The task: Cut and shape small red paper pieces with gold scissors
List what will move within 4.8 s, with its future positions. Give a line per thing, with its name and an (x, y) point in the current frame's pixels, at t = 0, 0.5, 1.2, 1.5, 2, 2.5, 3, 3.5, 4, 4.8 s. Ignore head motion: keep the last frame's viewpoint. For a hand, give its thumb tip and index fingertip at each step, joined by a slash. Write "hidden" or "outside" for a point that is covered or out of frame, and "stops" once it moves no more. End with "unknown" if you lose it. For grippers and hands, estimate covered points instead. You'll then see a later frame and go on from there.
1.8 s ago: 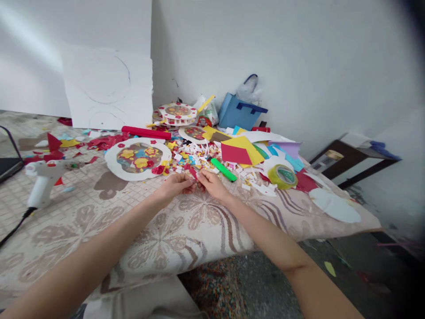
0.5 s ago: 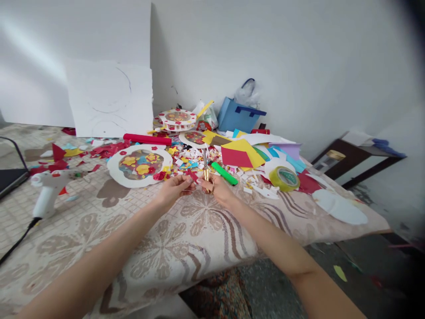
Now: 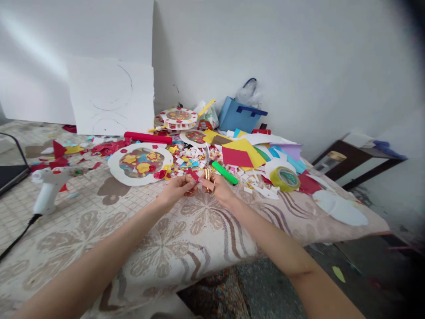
gold scissors: (208, 170) (206, 170) (199, 180) (197, 184) stops
small red paper piece: (195, 178) (196, 179) (186, 173) stops
left hand: (198, 182)/(195, 187) (196, 179)/(194, 184) (187, 171)/(185, 175) (188, 172)/(187, 175) (189, 172)/(187, 175) (188, 173)/(186, 176) (186, 174)/(184, 176) stops

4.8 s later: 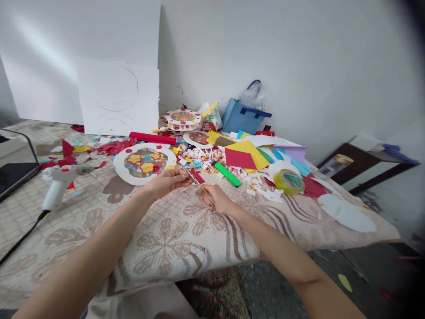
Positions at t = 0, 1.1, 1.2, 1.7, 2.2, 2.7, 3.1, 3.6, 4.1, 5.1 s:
gold scissors: (199, 186) (201, 186) (201, 186) (214, 173) (212, 175) (215, 171) (210, 183) (208, 188) stops
small red paper piece: (187, 175) (188, 177) (188, 177) (193, 180) (197, 179) (194, 180) (193, 179) (191, 178) stops
right hand: (195, 194)/(204, 201) (198, 192)/(208, 200) (197, 194)/(209, 200) (202, 180)/(207, 180) (201, 184)/(204, 182) (212, 173)/(208, 182) (212, 186)/(213, 197) (211, 194)/(220, 202) (210, 194)/(220, 201) (208, 194)/(217, 200)

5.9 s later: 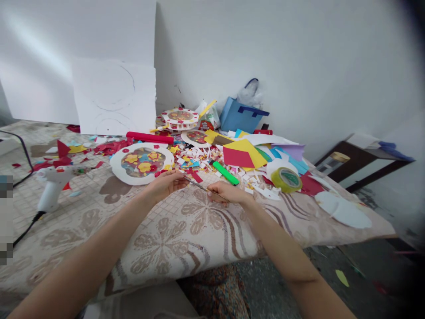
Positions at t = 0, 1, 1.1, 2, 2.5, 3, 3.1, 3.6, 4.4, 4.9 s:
right hand: (205, 194)/(214, 201) (201, 196)/(213, 198) (201, 195)/(213, 198) (199, 186)/(205, 197) (202, 187)/(207, 198) (202, 190)/(208, 199) (203, 190)/(209, 200) (202, 191)/(211, 201) (203, 192)/(216, 197) (202, 193)/(214, 197)

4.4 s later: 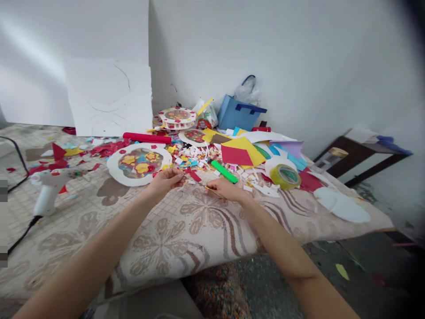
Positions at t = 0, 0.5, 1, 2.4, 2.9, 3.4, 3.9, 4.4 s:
gold scissors: (204, 185) (203, 185) (202, 185) (201, 185) (202, 186) (203, 186) (208, 179) (206, 172)
right hand: (201, 191)/(215, 196) (201, 192)/(213, 195) (198, 191)/(210, 195) (200, 193)/(213, 197) (201, 192)/(214, 197) (199, 193)/(213, 195) (204, 185)/(212, 189) (210, 176)/(208, 175)

